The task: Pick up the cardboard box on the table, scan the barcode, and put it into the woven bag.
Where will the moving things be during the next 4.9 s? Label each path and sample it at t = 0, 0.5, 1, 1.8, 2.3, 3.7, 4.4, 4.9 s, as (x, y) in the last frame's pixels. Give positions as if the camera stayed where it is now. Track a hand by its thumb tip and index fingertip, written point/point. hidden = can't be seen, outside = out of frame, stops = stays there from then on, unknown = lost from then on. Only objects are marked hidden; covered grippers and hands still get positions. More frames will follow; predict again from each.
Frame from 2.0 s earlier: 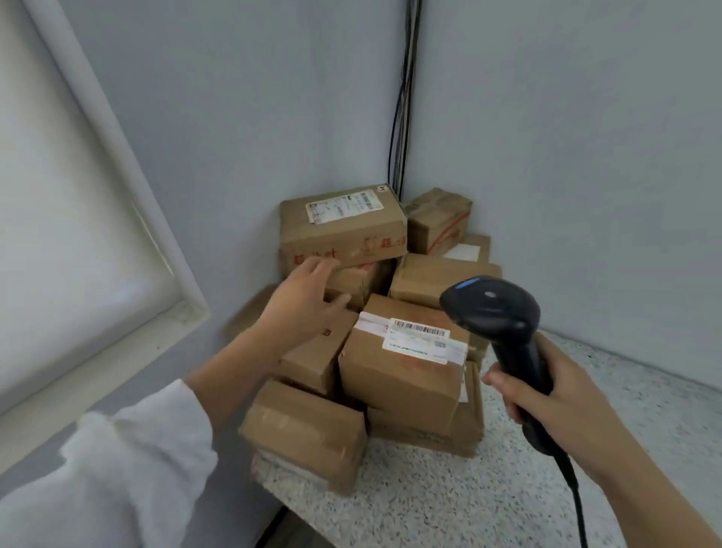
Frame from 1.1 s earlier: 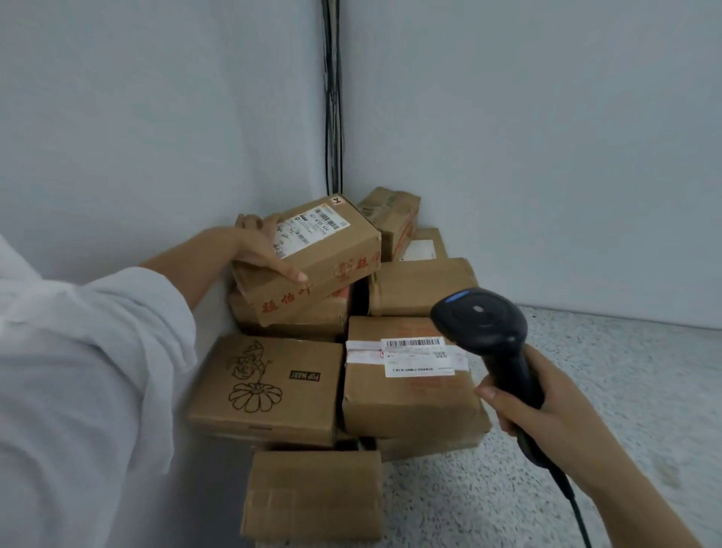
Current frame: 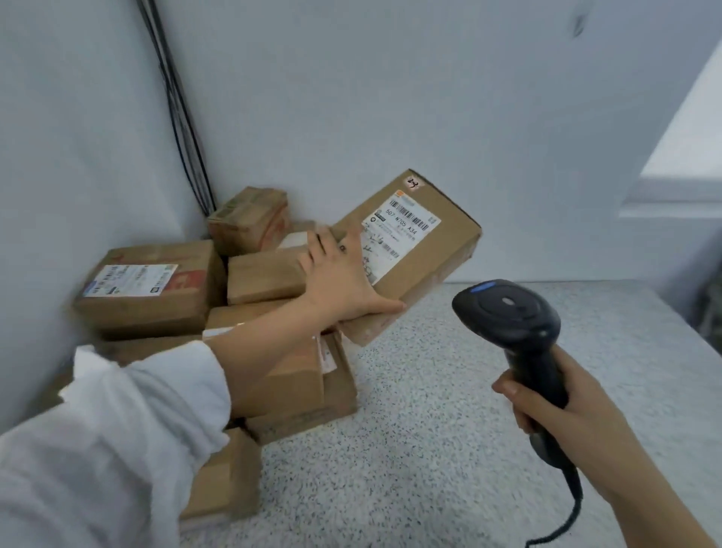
black handheld barcode scanner: (523, 339) (671, 397) (668, 408) (684, 451) (693, 458) outside outside outside
cardboard box with red Chinese characters and white label: (397, 251) (473, 392) (499, 409) (524, 409) (523, 410) (530, 416) (524, 419) (676, 430)
left hand: (408, 303)/(351, 218) (515, 414)/(437, 366) (504, 433)/(461, 389) (551, 476)/(502, 410) (550, 476)/(503, 408) (488, 411)/(533, 365) (480, 428)/(555, 389) (670, 474)/(658, 375)
right hand: (494, 385)/(502, 377) (645, 436)/(657, 431) (650, 448)/(658, 435) (679, 495)/(689, 484) (683, 497)/(688, 486) outside outside outside

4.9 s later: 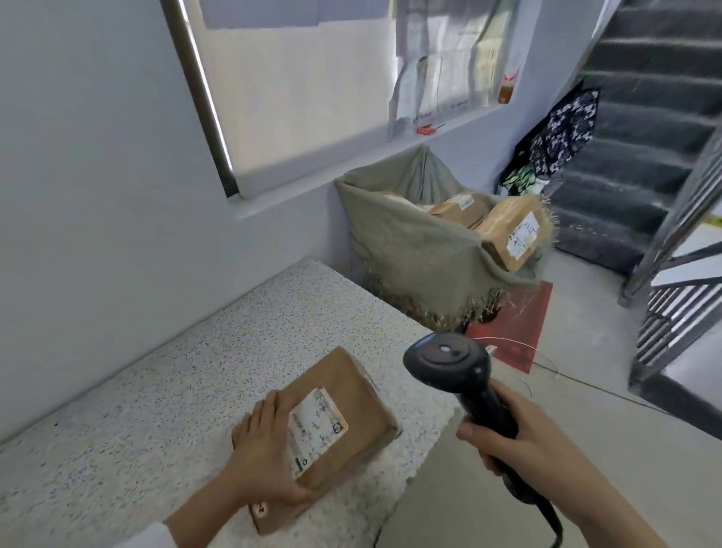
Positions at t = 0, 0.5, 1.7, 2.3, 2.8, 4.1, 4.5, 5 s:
black handheld barcode scanner: (466, 382) (652, 280) (585, 130) (538, 134) (528, 139) (577, 142) (571, 151) (542, 174)
cardboard box with red Chinese characters and white label: (315, 435) (486, 313) (473, 167) (440, 187) (432, 185) (446, 183) stops
left hand: (322, 489)/(290, 384) (507, 361)/(452, 276) (480, 178)/(458, 148) (445, 186)/(424, 169) (439, 190)/(426, 181) (509, 215)/(487, 202) (506, 214)/(488, 207) (506, 232)/(479, 220)
right hand: (454, 430)/(454, 404) (641, 317)/(647, 303) (579, 146)/(577, 137) (534, 148)/(536, 147) (526, 153)/(527, 153) (575, 158)/(578, 154) (573, 166)/(573, 163) (550, 193)/(550, 188)

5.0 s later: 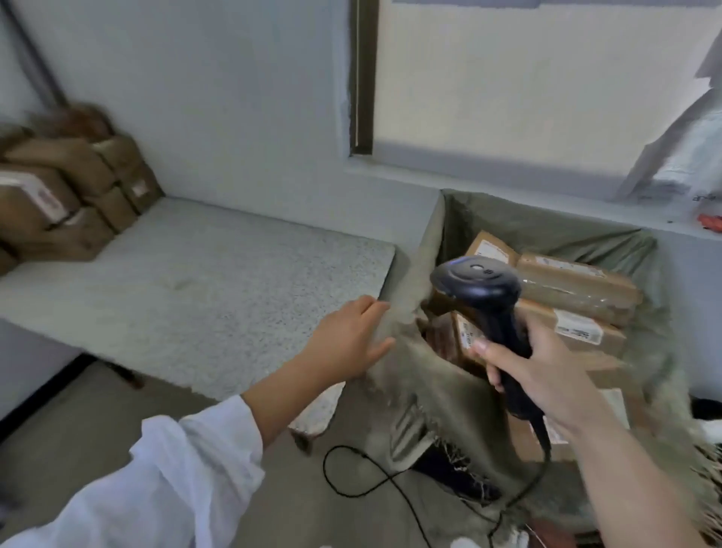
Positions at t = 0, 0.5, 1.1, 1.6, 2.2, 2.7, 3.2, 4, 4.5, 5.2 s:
black handheld barcode scanner: (490, 305) (156, 291) (0, 214) outside (0, 150) (14, 150) (53, 156) (80, 187) (79, 195) (69, 194)
plain oblong cardboard box with white label: (62, 162) (62, 162) (62, 162) (62, 162) (55, 158) (81, 166) (136, 192) (157, 237) (155, 239) (146, 252)
left hand: (397, 331)/(393, 292) (76, 342)/(66, 301) outside outside (22, 144)/(22, 136) (45, 167)/(55, 140) (88, 181)/(110, 158) (119, 259)/(139, 227) (118, 252)/(136, 218) (106, 235)/(127, 234)
right hand: (471, 339)/(479, 335) (142, 329)/(148, 320) outside outside outside outside/(2, 164) (36, 173)/(42, 173) (62, 201)/(67, 200) (59, 211)/(65, 209) (50, 209)/(58, 208)

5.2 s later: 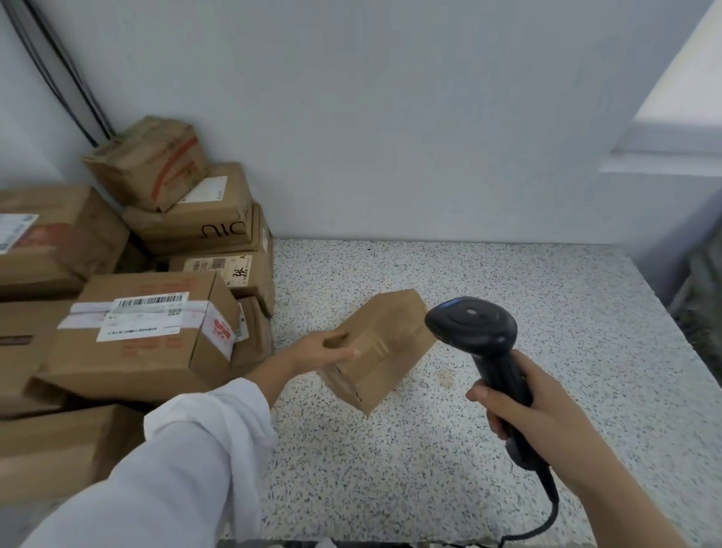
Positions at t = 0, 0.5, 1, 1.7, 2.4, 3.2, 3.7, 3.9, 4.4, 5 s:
black handheld barcode scanner: (487, 348) (488, 352) (484, 345) (488, 370) (509, 375) (532, 385) (626, 408) (670, 432) outside hidden
plain oblong cardboard box with white label: (377, 347) (356, 325) (369, 336) (359, 320) (406, 337) (421, 353) (438, 358) (448, 357) (674, 374) outside
left hand: (360, 352)/(351, 331) (362, 356)/(336, 303) (357, 332)/(340, 301) (366, 379)/(311, 304) (409, 396)/(396, 394) (395, 340)/(376, 316) (395, 397)/(435, 315) (423, 389)/(433, 311) (618, 411)/(610, 295) outside
right hand: (465, 387)/(472, 379) (468, 391)/(472, 381) (464, 383)/(470, 371) (477, 412)/(485, 401) (499, 417)/(507, 410) (517, 430)/(525, 420) (609, 449)/(608, 422) (650, 471)/(647, 437) outside unknown

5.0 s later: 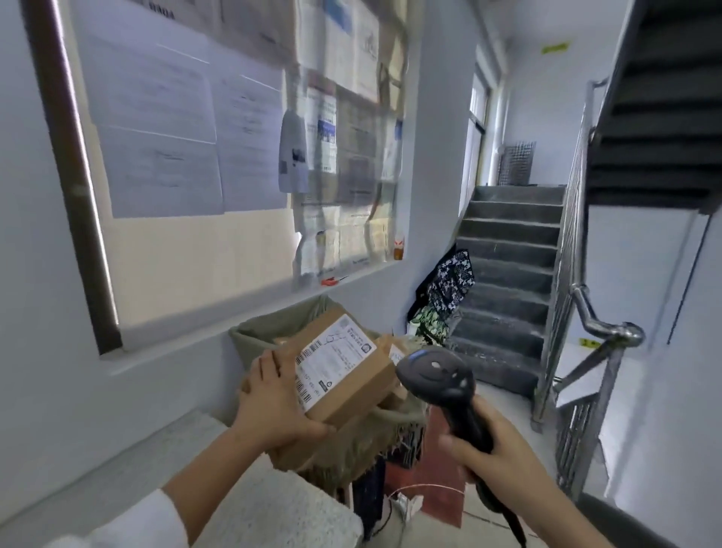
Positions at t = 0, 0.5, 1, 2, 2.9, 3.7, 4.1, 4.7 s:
black handheld barcode scanner: (449, 398) (444, 315) (427, 304) (410, 300) (369, 331) outside outside hidden
plain oblong cardboard box with white label: (328, 382) (349, 302) (355, 320) (363, 337) (380, 329) hidden hidden hidden
left hand: (336, 426)/(293, 339) (354, 330)/(316, 281) (357, 343)/(328, 310) (346, 350)/(325, 341) (306, 387)/(288, 386) unknown
right hand: (435, 441)/(436, 405) (436, 341)/(437, 325) (421, 322)/(422, 313) (411, 312)/(410, 312) (376, 347)/(373, 343) outside outside unknown

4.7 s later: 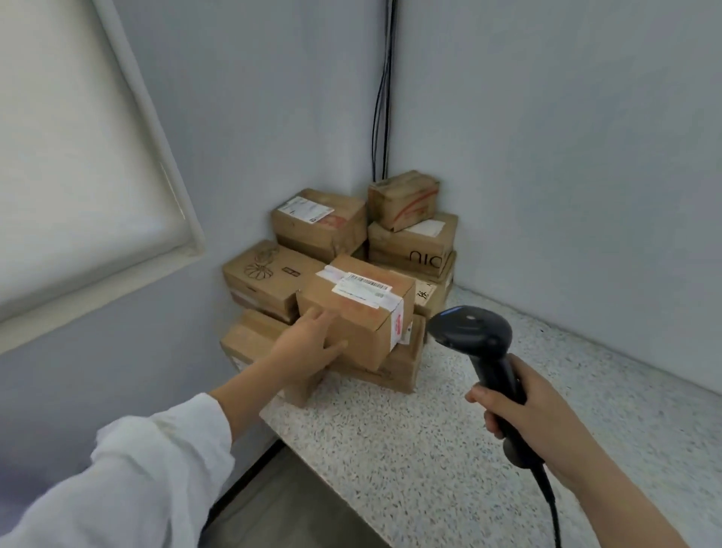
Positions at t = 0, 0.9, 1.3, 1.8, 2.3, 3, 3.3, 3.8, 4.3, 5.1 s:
black handheld barcode scanner: (484, 353) (561, 362) (652, 423) (694, 464) (668, 481) (680, 523) (689, 519) (694, 525) (708, 532) outside
cardboard box with white tape and barcode label: (357, 308) (459, 337) (501, 391) (502, 394) (521, 401) (526, 401) (526, 402) (529, 403) (537, 412) (546, 430)
left hand: (346, 336)/(343, 309) (449, 331)/(429, 291) (486, 414)/(464, 362) (472, 406)/(466, 332) (514, 438)/(485, 354) (513, 439)/(487, 356) (515, 442)/(489, 356) (517, 444)/(487, 355) (517, 461)/(507, 363) (549, 490)/(540, 386)
right hand: (467, 386)/(473, 377) (531, 385)/(539, 382) (619, 448)/(627, 445) (658, 492)/(666, 491) (640, 518)/(651, 502) outside/(660, 542) outside/(669, 536) outside/(676, 545) outside outside

